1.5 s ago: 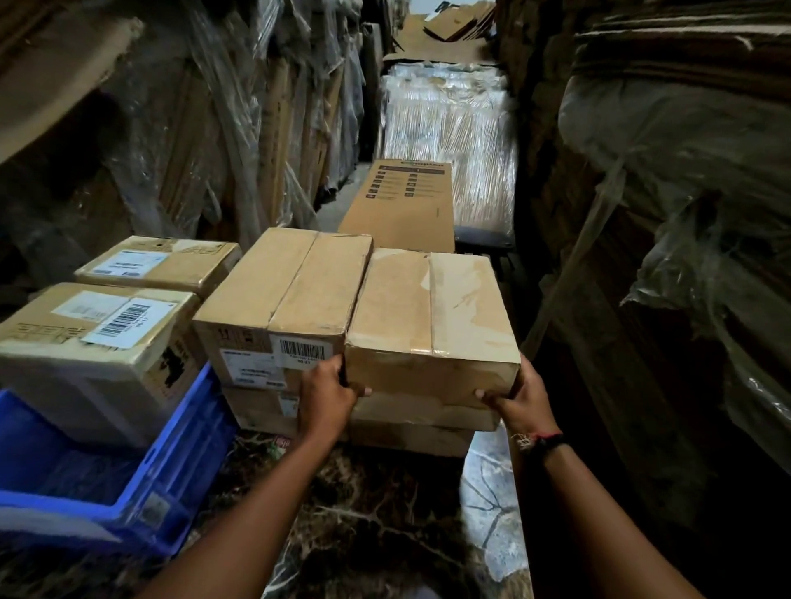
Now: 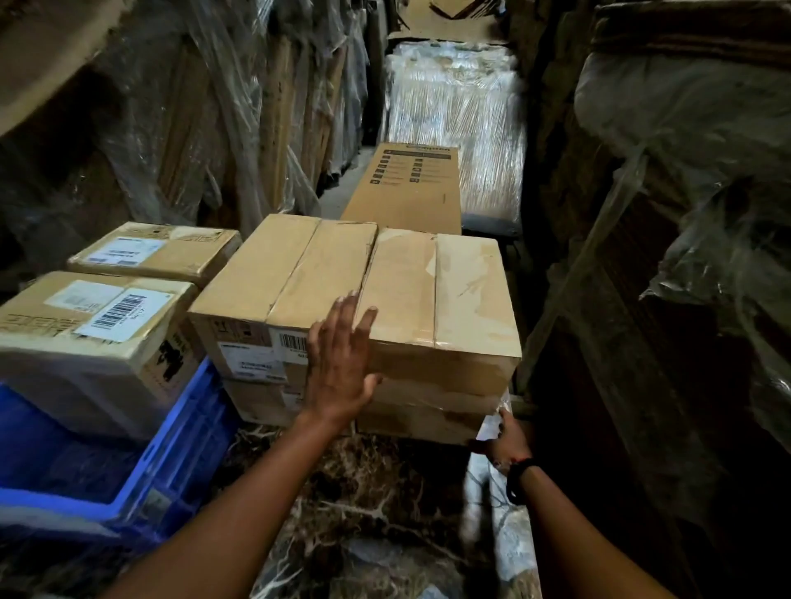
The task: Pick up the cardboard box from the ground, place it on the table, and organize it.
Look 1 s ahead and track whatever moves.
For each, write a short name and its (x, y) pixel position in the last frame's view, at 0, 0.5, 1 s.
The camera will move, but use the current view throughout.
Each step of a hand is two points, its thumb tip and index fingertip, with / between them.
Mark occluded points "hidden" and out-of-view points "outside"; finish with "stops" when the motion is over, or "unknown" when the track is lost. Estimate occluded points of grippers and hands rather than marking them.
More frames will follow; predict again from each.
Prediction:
right hand: (467, 445)/(495, 412) (481, 422)/(468, 412) (485, 423)/(498, 394)

